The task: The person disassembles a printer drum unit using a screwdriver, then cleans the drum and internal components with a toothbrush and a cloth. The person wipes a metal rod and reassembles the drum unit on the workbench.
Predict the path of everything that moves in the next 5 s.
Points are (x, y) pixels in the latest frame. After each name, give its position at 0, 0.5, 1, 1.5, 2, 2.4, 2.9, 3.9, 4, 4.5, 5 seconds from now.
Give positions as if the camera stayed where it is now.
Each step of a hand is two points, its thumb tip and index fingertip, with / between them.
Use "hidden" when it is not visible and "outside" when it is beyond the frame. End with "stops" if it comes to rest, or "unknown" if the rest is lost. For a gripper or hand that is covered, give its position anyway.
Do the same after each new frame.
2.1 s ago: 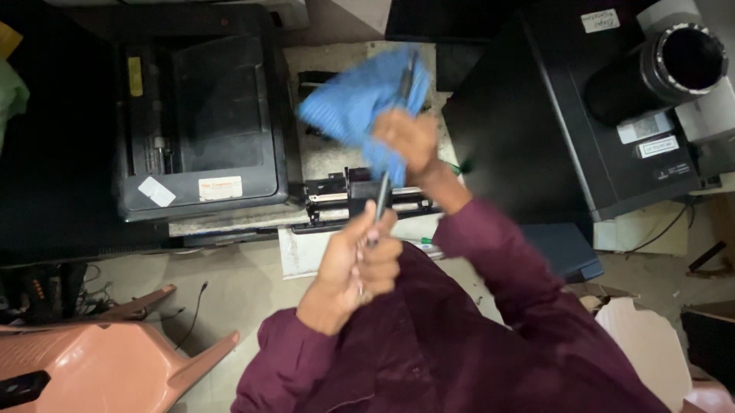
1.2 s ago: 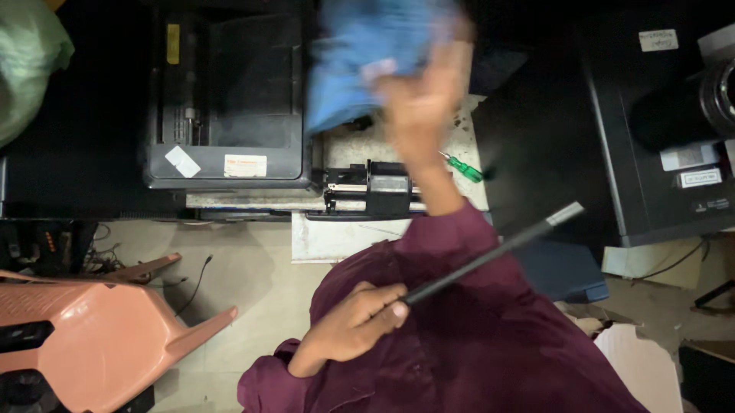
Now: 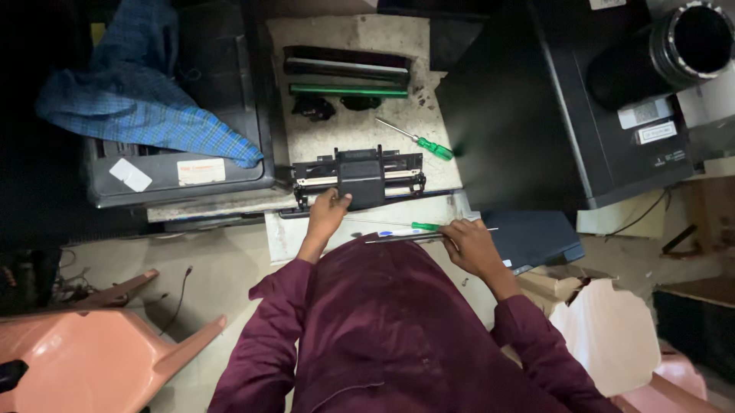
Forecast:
black roller rod with metal tip: (427, 236) (418, 233) (387, 201) (375, 186) (374, 180) (376, 180) (374, 181) (368, 186) (369, 186) (361, 186) (352, 192)
black toner cartridge assembly: (359, 180) (356, 160) (357, 163) (357, 163) (357, 163) (357, 163) (357, 163) (354, 167) (354, 167) (353, 169) (352, 174)
left hand: (349, 196)/(343, 205) (346, 164)/(342, 155) (367, 204)/(361, 188) (344, 203)/(354, 187) (348, 199)/(357, 181) (354, 197)/(362, 179) (356, 193)/(363, 179) (360, 197)/(371, 176) (360, 195)/(370, 176) (349, 199)/(355, 183) (292, 210)/(285, 205)
right hand: (443, 240)/(439, 231) (435, 241)/(436, 233) (409, 223)/(399, 211) (430, 188)/(432, 179) (450, 193)/(449, 191) (448, 194)/(447, 192) (435, 194)/(437, 182) (411, 188)/(416, 173) (391, 194)/(392, 179) (381, 188)/(377, 179) (374, 190)/(371, 182)

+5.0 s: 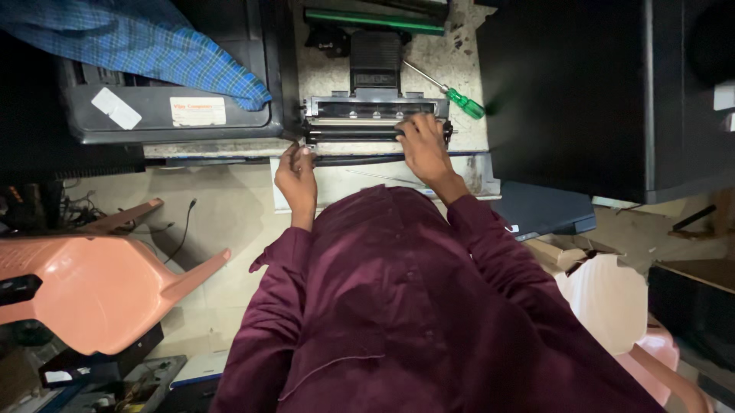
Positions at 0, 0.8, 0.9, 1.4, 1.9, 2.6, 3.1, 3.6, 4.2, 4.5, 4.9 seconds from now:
left hand: (306, 148)/(297, 141) (308, 146)/(300, 138) (308, 146)/(301, 137) (309, 146)/(303, 138) (310, 146)/(304, 137) (312, 148)/(307, 135) (314, 147)/(306, 135) (316, 147)/(308, 136) (329, 136)/(309, 138) stops
right hand: (400, 137)/(398, 127) (398, 142)/(394, 131) (399, 142)/(393, 132) (400, 143)/(395, 131) (395, 144)/(391, 133) (397, 147)/(391, 137) (401, 146)/(390, 135) (398, 144)/(399, 128) (408, 146)/(402, 133) (442, 138)/(460, 127) (438, 130)/(449, 128)

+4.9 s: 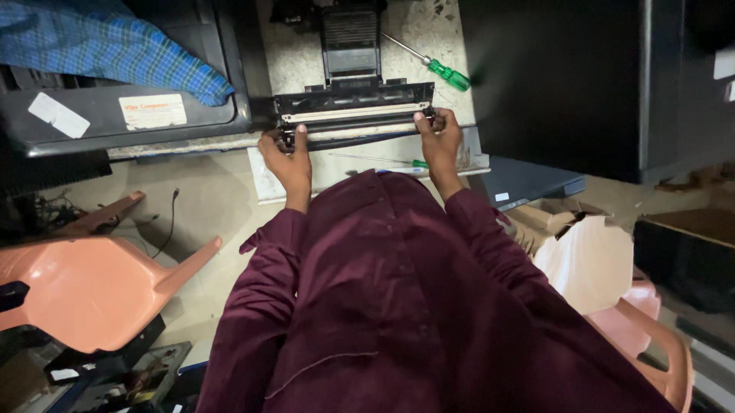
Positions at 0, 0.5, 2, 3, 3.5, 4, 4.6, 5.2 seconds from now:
black toner cartridge assembly: (355, 104) (353, 106) (352, 94) (353, 94) (358, 95) (346, 89) stops
green imaging drum: (340, 1) (340, 1) (340, 1) (340, 1) (340, 1) (340, 1) outside (368, 5)
left hand: (302, 127)/(281, 131) (303, 130)/(282, 132) (364, 125)/(343, 64) (362, 122)/(346, 65) (361, 125)/(348, 64) (354, 134)/(337, 79) (322, 142)/(307, 113) (404, 131)/(396, 85)
right hand: (416, 115)/(427, 113) (416, 115)/(425, 115) (393, 120)/(392, 94) (394, 118)/(395, 91) (395, 114)/(405, 78) outside outside (464, 110)/(446, 105)

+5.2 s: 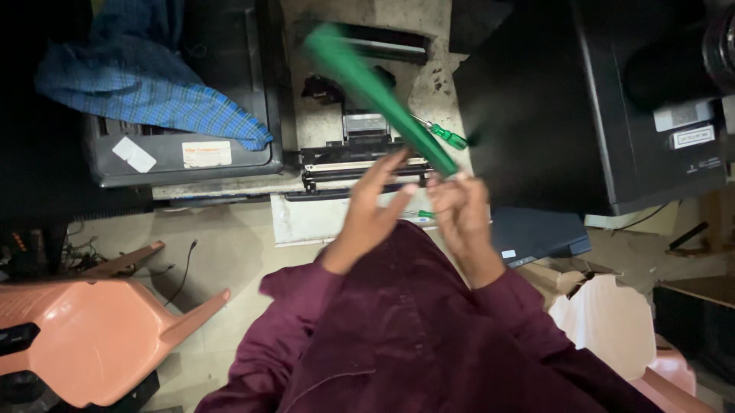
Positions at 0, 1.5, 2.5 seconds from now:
blue checked cloth: (138, 83) (138, 83) outside
green imaging drum: (385, 103) (357, 194) (295, 118)
left hand: (410, 189)/(403, 153) (278, 273)/(273, 255) (230, 263)/(217, 243)
right hand: (461, 173)/(445, 169) (333, 229)/(319, 197) outside

